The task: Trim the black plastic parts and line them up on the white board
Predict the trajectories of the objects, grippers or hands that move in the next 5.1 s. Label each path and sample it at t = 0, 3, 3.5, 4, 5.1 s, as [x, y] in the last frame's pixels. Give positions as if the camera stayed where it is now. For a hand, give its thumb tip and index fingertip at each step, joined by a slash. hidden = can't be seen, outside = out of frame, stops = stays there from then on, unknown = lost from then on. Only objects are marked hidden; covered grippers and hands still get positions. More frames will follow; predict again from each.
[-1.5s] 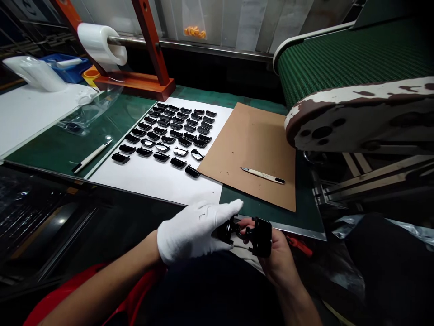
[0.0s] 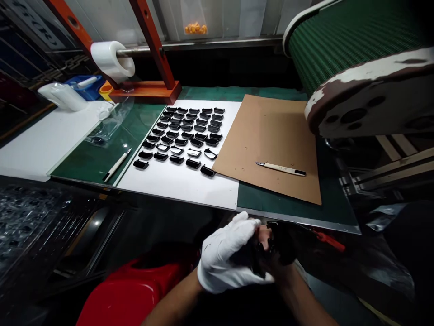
glossy black plastic part: [281, 243] hidden hidden [258, 220] [206, 213]
glossy black plastic part: [250, 254] [243, 169] stops
black plastic sprue: [266, 243] hidden [256, 240] outside hidden

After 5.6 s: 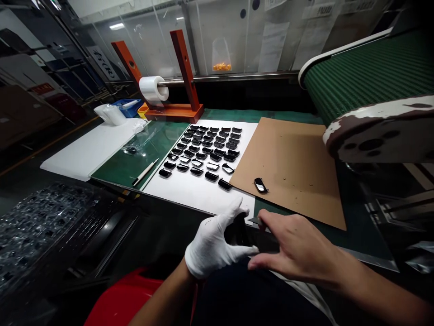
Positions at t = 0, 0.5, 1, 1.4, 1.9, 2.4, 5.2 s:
craft knife with cream handle: [266, 225] [285, 233] [290, 232] [291, 233] [289, 235] [294, 241] hidden
glossy black plastic part: [237, 231] [243, 236] [248, 236] [249, 237] [250, 237] [253, 237] [178, 175]
left hand: [256, 251]/[246, 203] [263, 259]/[254, 208] [263, 258]/[250, 203] [263, 258]/[250, 206] [263, 256]/[251, 205] [265, 260]/[252, 207] [181, 178]/[172, 172]
right hand: [249, 255]/[264, 236] [246, 260]/[268, 238] [247, 264]/[266, 236] [248, 265]/[266, 238] [249, 264]/[266, 241] [253, 265]/[266, 245] unknown

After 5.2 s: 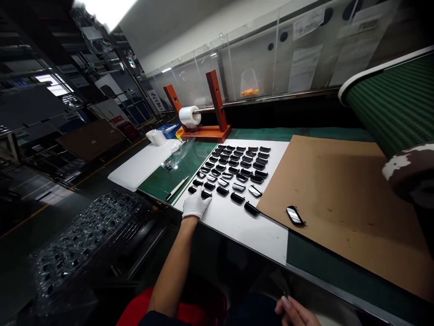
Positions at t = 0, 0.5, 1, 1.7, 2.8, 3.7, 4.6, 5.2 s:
craft knife with cream handle: hidden hidden [291, 306] outside hidden outside outside outside
glossy black plastic part: [205, 194] [207, 193] [221, 215] [260, 235] stops
glossy black plastic part: [294, 216] [294, 216] [294, 216] [294, 216] [298, 240] outside outside [328, 319]
left hand: [208, 196]/[201, 190] [211, 193]/[202, 187] [226, 220]/[220, 200] [238, 211]/[234, 194] [311, 264]/[298, 211] outside/[331, 274] outside/[337, 282] outside/[321, 271]

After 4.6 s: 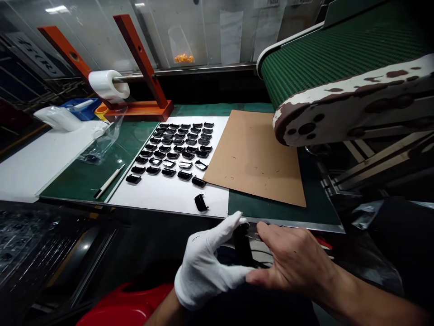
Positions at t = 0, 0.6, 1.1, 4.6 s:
craft knife with cream handle: [278, 238] [278, 237] [277, 243] [287, 258]
glossy black plastic part: [242, 244] [240, 241] [241, 237] [232, 179]
left hand: [260, 275]/[242, 213] [256, 268]/[236, 211] [253, 261]/[233, 209] [220, 233]/[226, 221]
right hand: [249, 280]/[265, 248] [245, 273]/[263, 250] [244, 266]/[261, 253] [255, 252]/[248, 235]

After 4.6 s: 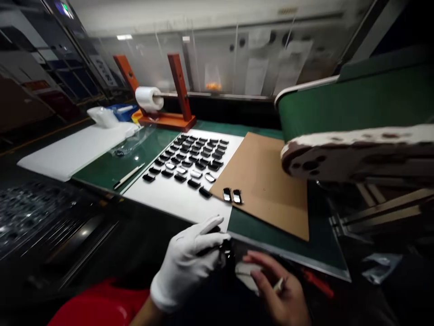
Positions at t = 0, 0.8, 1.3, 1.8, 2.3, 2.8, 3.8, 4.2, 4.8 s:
craft knife with cream handle: [278, 286] [269, 274] [267, 267] [284, 271] [250, 314] hidden hidden [310, 301] [284, 282]
glossy black plastic part: [216, 246] [223, 251] [228, 252] [244, 264] [244, 281] [241, 273] [238, 253] [243, 255] [249, 252]
black plastic part with sprue: [229, 254] [242, 253] [249, 250] [277, 255] [272, 260] [280, 264] hidden hidden hidden
left hand: [218, 243]/[226, 233] [243, 259]/[246, 263] [244, 258]/[252, 259] [257, 284]/[251, 227] [261, 303]/[246, 245] [258, 298]/[252, 246] [244, 272]/[248, 235] [252, 274]/[254, 234] [259, 283]/[251, 219]
right hand: [247, 271]/[244, 254] [244, 260]/[242, 257] [247, 255]/[245, 254] [268, 258]/[264, 264] [261, 264]/[255, 269] [263, 265]/[253, 266] unknown

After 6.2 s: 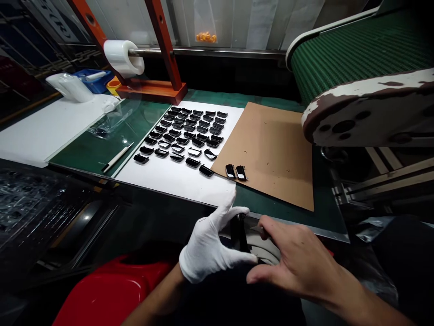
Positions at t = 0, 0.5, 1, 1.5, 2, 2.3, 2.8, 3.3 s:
craft knife with cream handle: [266, 234] [263, 231] [270, 234] [271, 232] [270, 234] [270, 234] [269, 236] [260, 240]
glossy black plastic part: [238, 234] [227, 240] [228, 239] [230, 238] [230, 236] [229, 236] stops
left hand: [256, 265]/[235, 194] [247, 267]/[229, 200] [244, 264]/[226, 202] [244, 263]/[226, 202] [245, 258]/[228, 205] [244, 258]/[224, 202] [245, 256]/[224, 204] [241, 257]/[221, 206]
right hand: [246, 272]/[263, 243] [223, 283]/[245, 241] [223, 274]/[243, 238] [226, 273]/[244, 236] [227, 267]/[245, 236] [227, 265]/[244, 236] [228, 263]/[243, 238] [228, 268]/[246, 247]

